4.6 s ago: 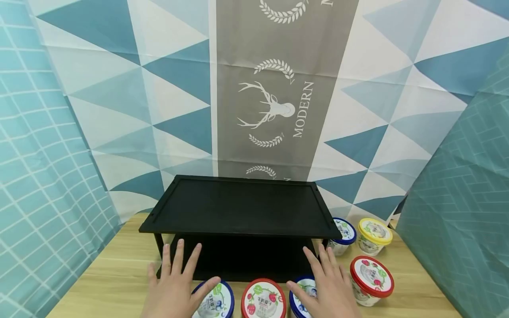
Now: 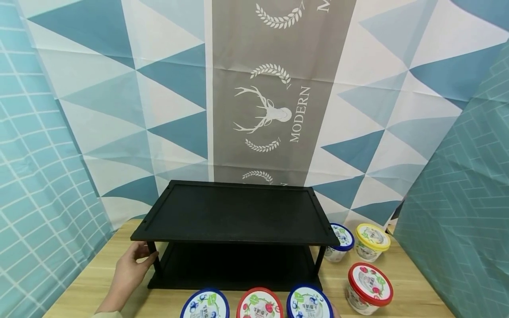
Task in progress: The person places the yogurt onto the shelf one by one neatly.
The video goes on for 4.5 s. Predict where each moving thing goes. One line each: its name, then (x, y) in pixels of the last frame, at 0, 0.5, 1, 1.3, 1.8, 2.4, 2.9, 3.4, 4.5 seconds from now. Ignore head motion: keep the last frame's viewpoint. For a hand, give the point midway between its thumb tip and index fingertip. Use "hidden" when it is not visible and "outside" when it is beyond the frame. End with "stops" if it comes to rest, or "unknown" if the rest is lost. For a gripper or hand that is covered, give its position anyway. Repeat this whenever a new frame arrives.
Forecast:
yogurt tub with blue lid: hidden hidden (329, 292) (336, 282) (347, 265) (350, 242) (347, 231) (342, 223) (319, 212)

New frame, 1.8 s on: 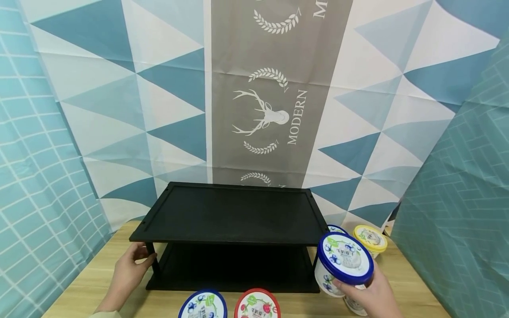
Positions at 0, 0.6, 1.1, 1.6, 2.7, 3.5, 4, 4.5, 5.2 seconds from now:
yogurt tub with blue lid: (344, 265) (346, 242) (343, 231) (338, 223) (315, 212) (297, 210) (288, 210) (278, 209) (266, 207)
right hand: (342, 265) (343, 241) (341, 228) (337, 219) (314, 211) (295, 210) (286, 209) (277, 208) (264, 205)

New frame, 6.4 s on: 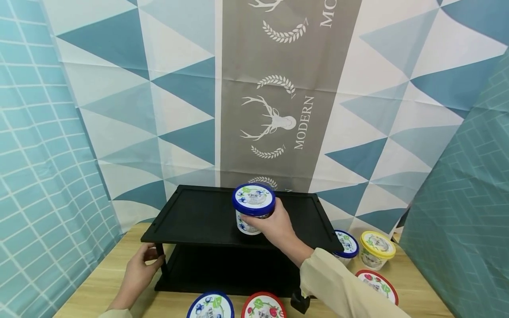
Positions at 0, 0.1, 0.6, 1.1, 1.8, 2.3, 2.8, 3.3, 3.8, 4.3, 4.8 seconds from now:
yogurt tub with blue lid: (253, 208) (252, 208) (245, 209) (239, 209) (228, 209) (223, 210) (220, 209) (214, 208) (209, 208) (202, 207) (197, 207)
right hand: (251, 206) (250, 206) (243, 207) (236, 208) (226, 207) (221, 206) (216, 207) (210, 206) (205, 205) (199, 205) (193, 205)

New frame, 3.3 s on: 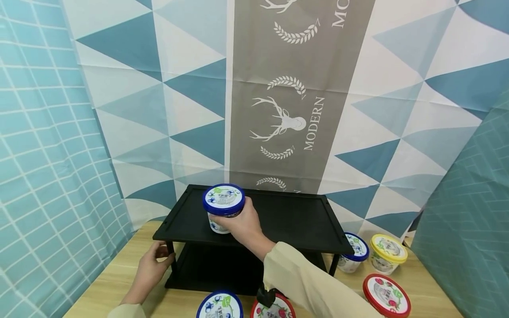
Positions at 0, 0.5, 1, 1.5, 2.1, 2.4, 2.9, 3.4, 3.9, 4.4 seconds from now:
yogurt tub with blue lid: (224, 208) (219, 208) (212, 207) (208, 207) (203, 207) (202, 206) (198, 207) (197, 207) stops
right hand: (220, 206) (215, 205) (209, 205) (204, 204) (200, 204) (198, 204) (194, 203) (192, 204) stops

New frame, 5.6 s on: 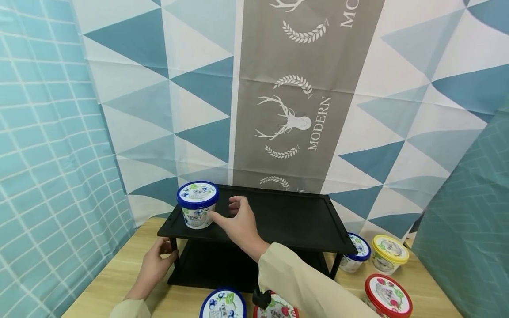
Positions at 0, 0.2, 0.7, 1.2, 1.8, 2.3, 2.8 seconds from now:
right hand: (215, 206) (224, 206) (246, 208) (266, 213) (285, 223) (297, 231) (307, 243)

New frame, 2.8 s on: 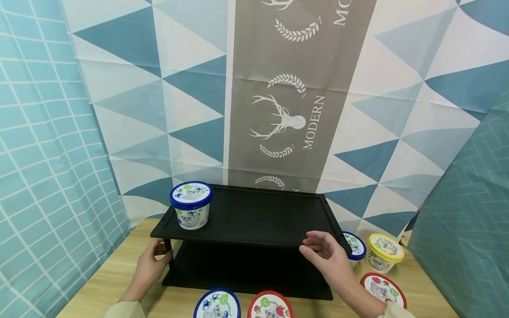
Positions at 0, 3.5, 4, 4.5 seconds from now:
yogurt tub with red lid: (270, 308) hidden hidden (298, 291)

